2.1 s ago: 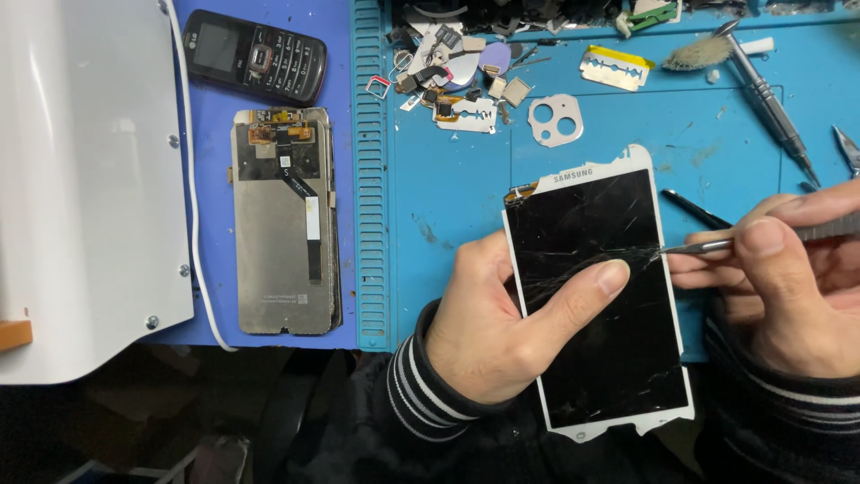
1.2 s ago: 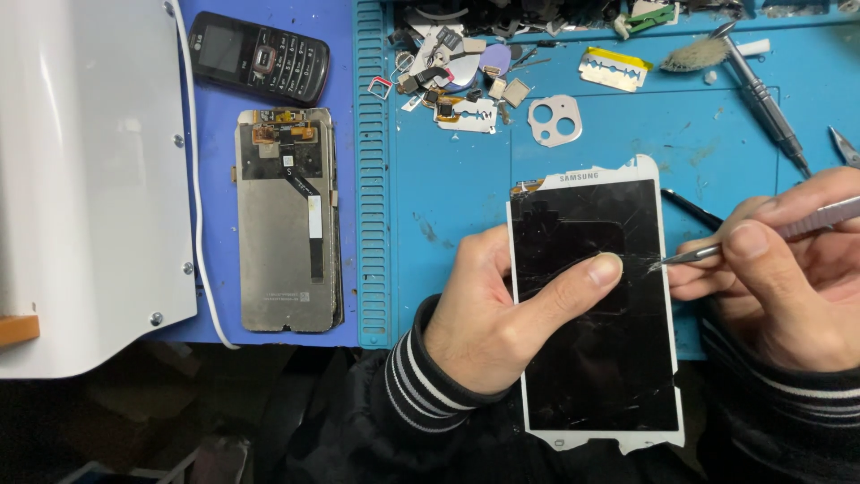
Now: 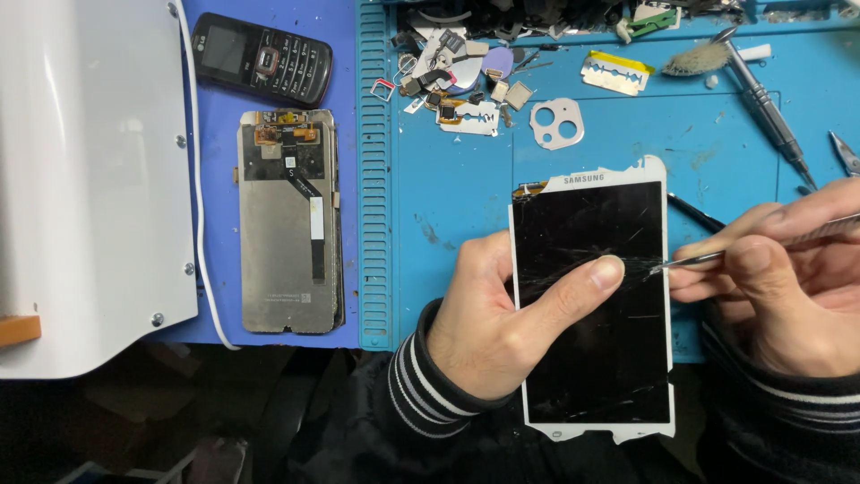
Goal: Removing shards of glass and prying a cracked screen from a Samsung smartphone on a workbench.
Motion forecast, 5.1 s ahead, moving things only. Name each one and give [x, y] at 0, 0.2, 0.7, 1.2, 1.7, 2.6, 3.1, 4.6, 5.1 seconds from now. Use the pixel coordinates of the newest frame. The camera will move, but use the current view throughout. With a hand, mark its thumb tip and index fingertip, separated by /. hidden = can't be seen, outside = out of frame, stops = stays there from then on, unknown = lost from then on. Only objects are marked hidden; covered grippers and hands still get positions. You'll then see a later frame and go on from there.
cracked white Samsung screen: [593, 300] [590, 302] [587, 294] [580, 281] [581, 285] [582, 281] [554, 262] [576, 301] [584, 293]
silver metal tweezers: [771, 243] [770, 242] [763, 247] [748, 294] [760, 280] [769, 249] [757, 240] [790, 240] [850, 233]
left hand: [606, 275]/[598, 289] [604, 273]/[603, 281] [597, 268]/[600, 270] [589, 255]/[597, 239] [584, 253]/[598, 231] [589, 258]/[596, 245] [530, 229]/[523, 263] [549, 245]/[532, 291] [574, 257]/[589, 227]
right hand: [758, 242]/[768, 214] [759, 244]/[776, 210] [738, 241]/[756, 210] [696, 276]/[726, 266] [711, 258]/[751, 245] [760, 237]/[780, 225] [649, 226]/[673, 214] [684, 236]/[686, 226] [791, 216]/[794, 216]

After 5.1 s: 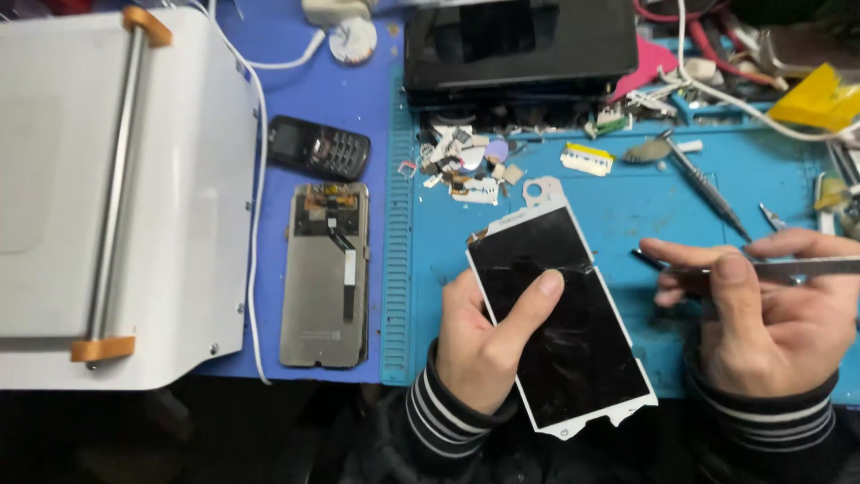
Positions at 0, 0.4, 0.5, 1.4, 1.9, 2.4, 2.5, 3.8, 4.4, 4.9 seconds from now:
cracked white Samsung screen: [560, 315] [570, 332] [572, 333] [571, 332] [574, 338] [574, 345] [574, 347] [570, 339] [575, 341] [581, 342]
silver metal tweezers: [773, 269] [728, 272] [723, 274] [704, 273] [705, 276] [696, 269] [697, 267] [708, 271] [699, 258] [699, 253]
left hand: [550, 285]/[563, 263] [570, 306]/[579, 287] [572, 309]/[580, 293] [578, 311]/[584, 306] [579, 314]/[587, 303] [578, 321]/[589, 294] [580, 322]/[587, 299] [578, 313]/[587, 294] [586, 323]/[595, 290] [591, 331]/[594, 293]
right hand: [726, 256]/[731, 257] [711, 268]/[722, 244] [716, 272]/[727, 232] [692, 278]/[706, 228] [695, 276]/[708, 232] [674, 289]/[681, 240] [675, 288]/[680, 242] [695, 273]/[711, 241] [674, 278]/[690, 243] [676, 278]/[679, 239]

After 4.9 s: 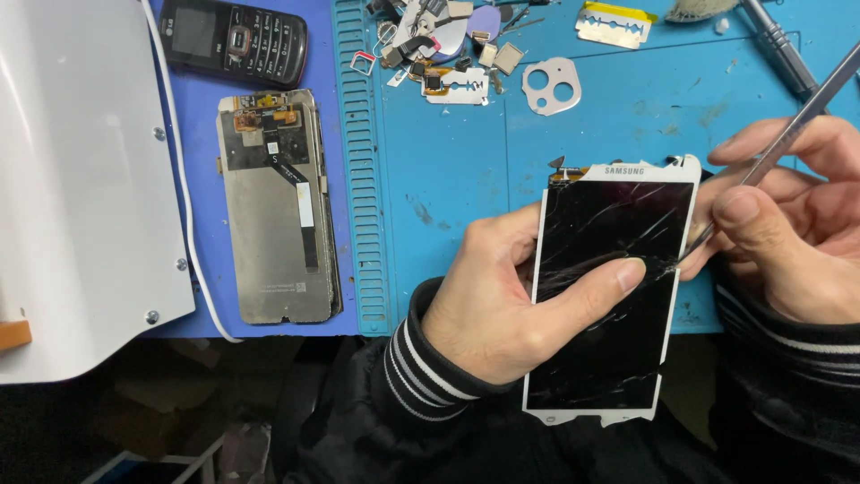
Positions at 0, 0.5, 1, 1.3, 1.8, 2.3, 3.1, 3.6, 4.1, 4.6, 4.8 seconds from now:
silver metal tweezers: [766, 161] [782, 182] [780, 184] [775, 176] [767, 171] [772, 169] [779, 182] [780, 173] [787, 176] stops
right hand: [729, 196]/[739, 143] [772, 179]/[778, 138] [754, 193]/[768, 152] [741, 196]/[757, 151] [735, 203]/[742, 162] [741, 198]/[749, 163] [738, 197]/[766, 158] [744, 195]/[762, 150] [768, 188]/[776, 144] [766, 187]/[772, 146] [763, 194]/[772, 151]

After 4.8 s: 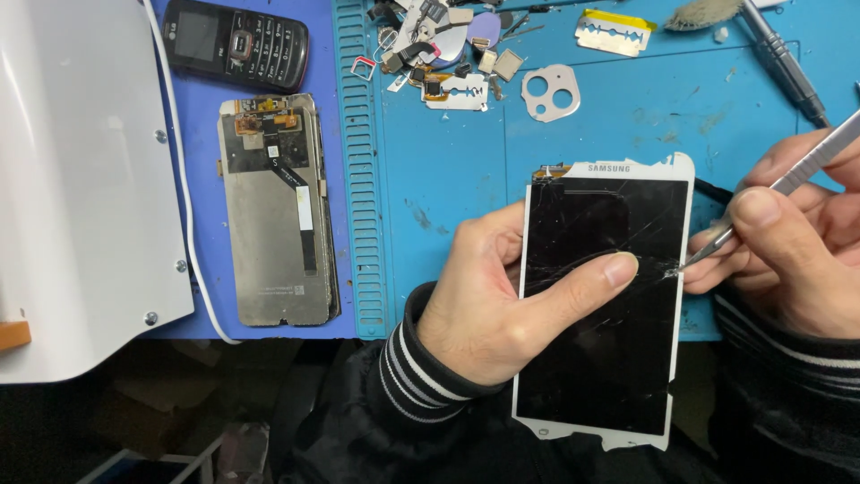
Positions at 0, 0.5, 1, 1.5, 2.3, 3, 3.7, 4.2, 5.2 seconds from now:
cracked white Samsung screen: [602, 302] [607, 307] [617, 287] [621, 305] [626, 308] [623, 304] [606, 301] [583, 288] [580, 280]
silver metal tweezers: [783, 186] [793, 185] [790, 150] [789, 155] [795, 152] [804, 152] [841, 160] [778, 203] [770, 200]
left hand: [616, 276]/[625, 234] [621, 283]/[630, 240] [632, 280]/[649, 218] [634, 290]/[654, 234] [639, 294]/[657, 241] [637, 288]/[649, 249] [621, 267]/[625, 239] [591, 259]/[607, 225] [588, 250]/[602, 234]
right hand: [759, 200]/[767, 158] [767, 202]/[773, 158] [735, 193]/[739, 163] [733, 197]/[740, 160] [740, 196]/[742, 162] [751, 193]/[751, 162] [759, 190]/[779, 169] [771, 201]/[786, 158] [776, 196]/[780, 150]

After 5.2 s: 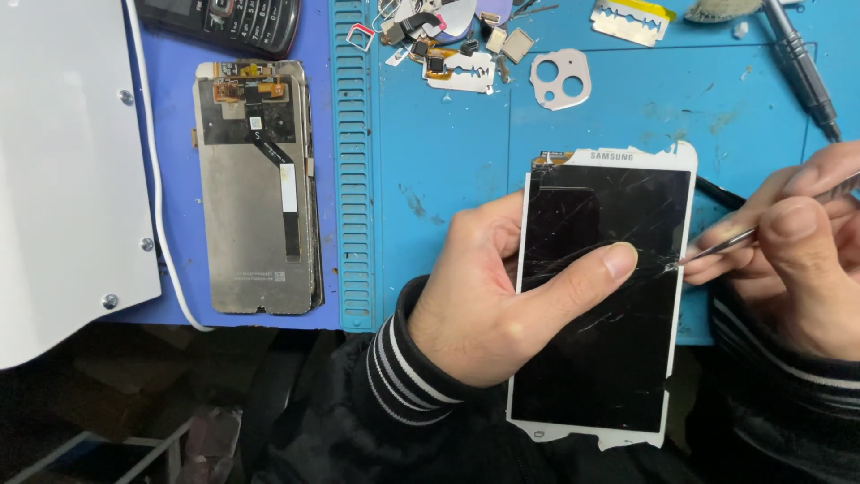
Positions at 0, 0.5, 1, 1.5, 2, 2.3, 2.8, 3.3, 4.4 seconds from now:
cracked white Samsung screen: [601, 296] [600, 299] [605, 299] [610, 297] [602, 302] [598, 305] [594, 308] [597, 303] [622, 316]
silver metal tweezers: [790, 214] [789, 207] [785, 201] [781, 205] [781, 199] [776, 202] [779, 192] [776, 200] [807, 190]
left hand: [614, 265]/[627, 247] [616, 271]/[616, 251] [622, 277]/[630, 239] [627, 282]/[624, 244] [618, 282]/[625, 230] [614, 278]/[630, 228] [612, 279]/[625, 234] [609, 273]/[626, 225] [638, 298]/[657, 245]
right hand: [800, 210]/[805, 161] [780, 208]/[786, 170] [765, 208]/[771, 176] [756, 215]/[761, 188] [749, 221]/[755, 191] [740, 225]/[746, 199] [742, 227]/[745, 195] [739, 222]/[743, 199] [745, 234]/[741, 210]

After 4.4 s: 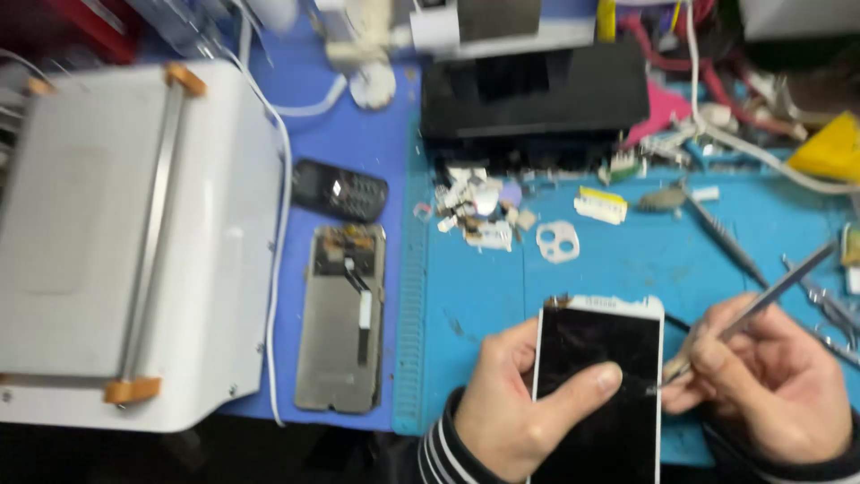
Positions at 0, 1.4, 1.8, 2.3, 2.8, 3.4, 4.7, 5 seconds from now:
cracked white Samsung screen: [598, 399] [588, 387] [583, 374] [583, 364] [581, 360] [596, 370] stops
silver metal tweezers: [746, 316] [778, 316] [759, 313] [759, 339] [744, 358] [744, 357] [756, 357] [750, 359]
left hand: [605, 384]/[616, 348] [590, 358]/[594, 327] [583, 344]/[592, 306] [581, 338]/[584, 298] [580, 340]/[579, 301] [587, 360]/[598, 346] [592, 355]/[596, 346] [591, 360]/[607, 335]
right hand: [710, 350]/[703, 331] [753, 310]/[764, 306] [747, 317]/[758, 295] [742, 333]/[750, 315] [717, 346]/[731, 323] [709, 358]/[742, 334] [718, 334]/[721, 330] [712, 344]/[740, 334]

